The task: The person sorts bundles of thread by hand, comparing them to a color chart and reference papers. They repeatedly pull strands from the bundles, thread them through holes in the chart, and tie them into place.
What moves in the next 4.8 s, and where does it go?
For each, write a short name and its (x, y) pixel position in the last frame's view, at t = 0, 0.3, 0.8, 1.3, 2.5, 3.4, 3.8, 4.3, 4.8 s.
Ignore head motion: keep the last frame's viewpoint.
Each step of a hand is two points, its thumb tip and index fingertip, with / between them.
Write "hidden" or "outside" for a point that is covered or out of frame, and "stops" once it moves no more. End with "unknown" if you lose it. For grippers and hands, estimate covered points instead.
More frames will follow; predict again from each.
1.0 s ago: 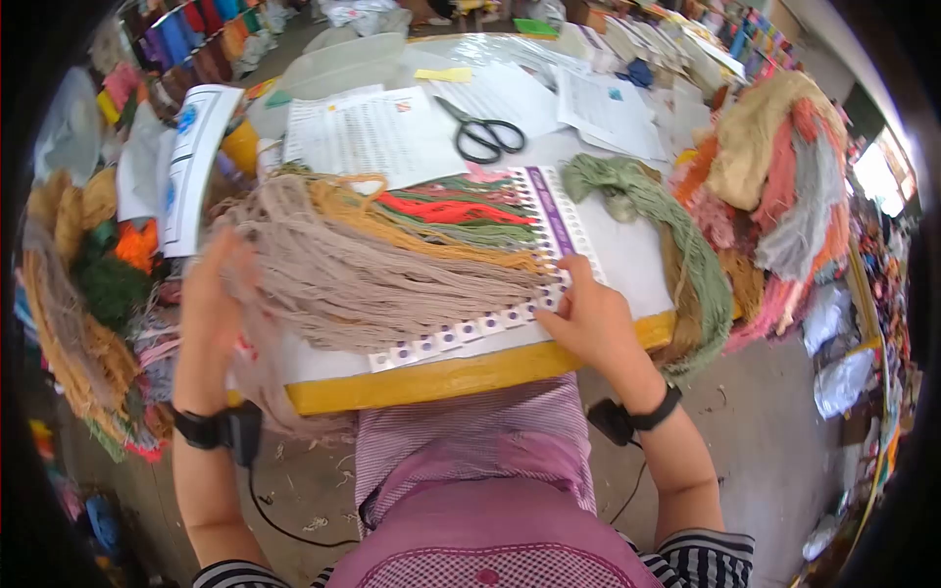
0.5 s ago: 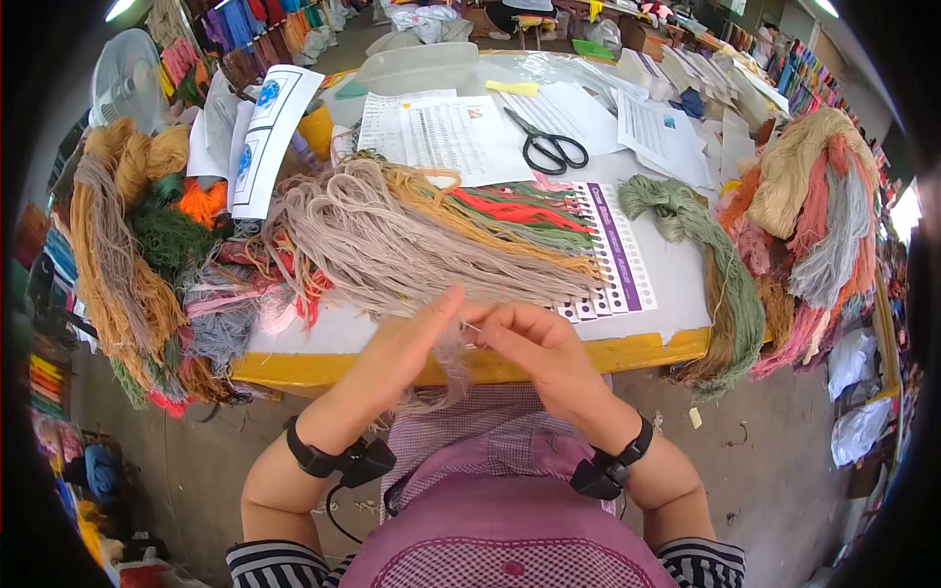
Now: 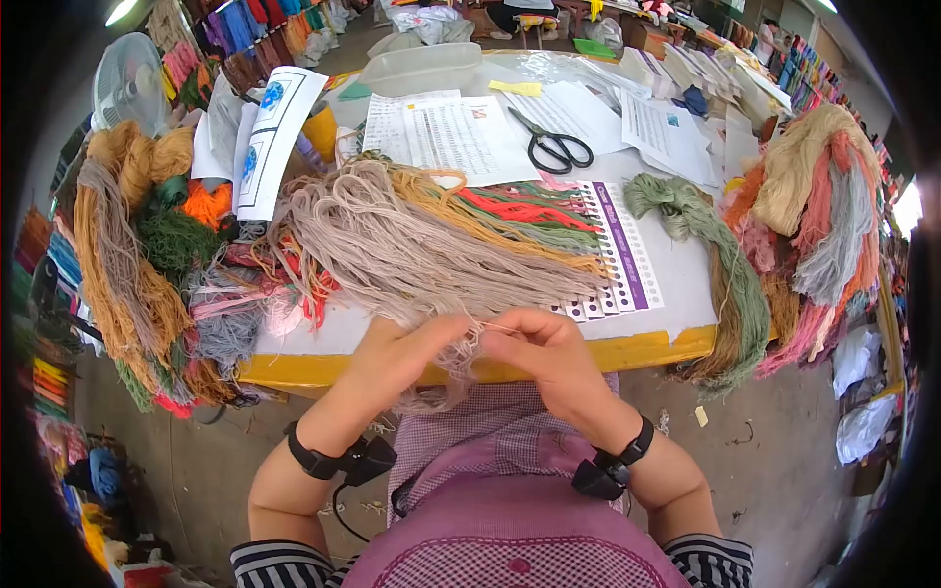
beige thread bundle: (453, 350) (440, 326) (448, 321) (464, 336) (473, 343) (476, 344) (481, 339) (420, 345) (347, 423)
left hand: (452, 318)/(467, 309) (470, 327)/(479, 313) (480, 323)/(488, 302) (469, 290)/(494, 297) (478, 307)/(504, 295) (473, 302)/(495, 303) (478, 322)/(491, 308) (311, 281)/(299, 309) (147, 354)/(155, 357)
right hand: (489, 341)/(480, 335) (498, 341)/(494, 328) (504, 326)/(500, 320) (488, 337)/(478, 327) (501, 329)/(487, 323) (502, 323)/(487, 317) (510, 332)/(499, 326) (623, 360)/(609, 365) (821, 370)/(821, 373)

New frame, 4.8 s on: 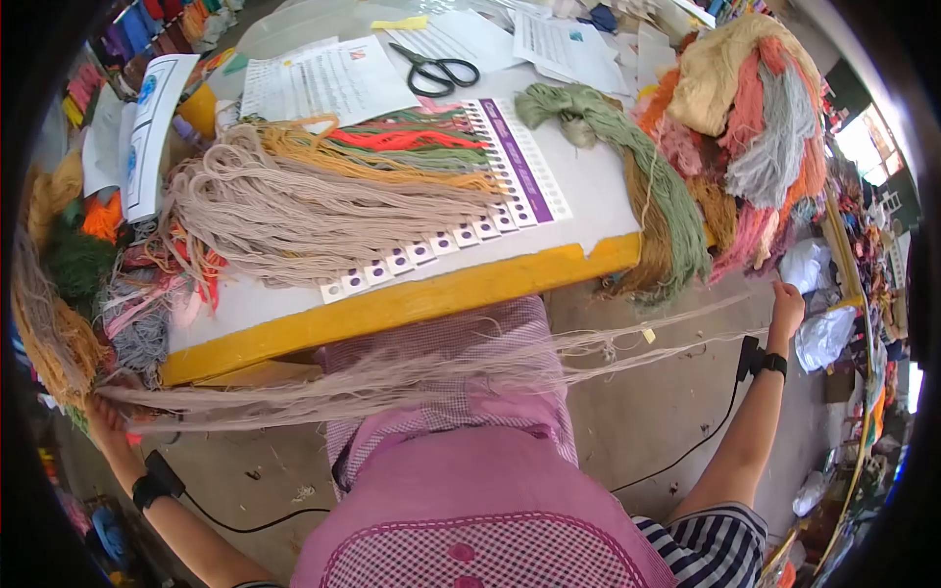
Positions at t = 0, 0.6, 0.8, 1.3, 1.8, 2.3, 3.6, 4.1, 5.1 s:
beige thread bundle: (279, 403) (374, 274) (465, 257) (463, 231) (427, 229) (441, 253) (219, 284) (291, 275) (159, 313)
thin beige thread strand: (691, 326) (561, 192) (524, 192) (535, 194) (515, 191) (510, 188) (361, 208) hidden hidden
left hand: (87, 389)/(94, 389) (432, 192)/(453, 202) (516, 202)/(524, 213) (525, 192)/(530, 202) (473, 179)/(475, 192) (503, 187)/(519, 186) (189, 173)/(182, 198) (319, 176)/(371, 254) (106, 316)/(116, 302)
right hand: (771, 278)/(772, 281) (575, 199)/(571, 186) (532, 201)/(536, 204) (542, 206)/(539, 205) (539, 205)/(536, 198) (525, 204)/(531, 193) (522, 220)/(540, 182) (408, 275)/(385, 185) (234, 300)/(223, 260)

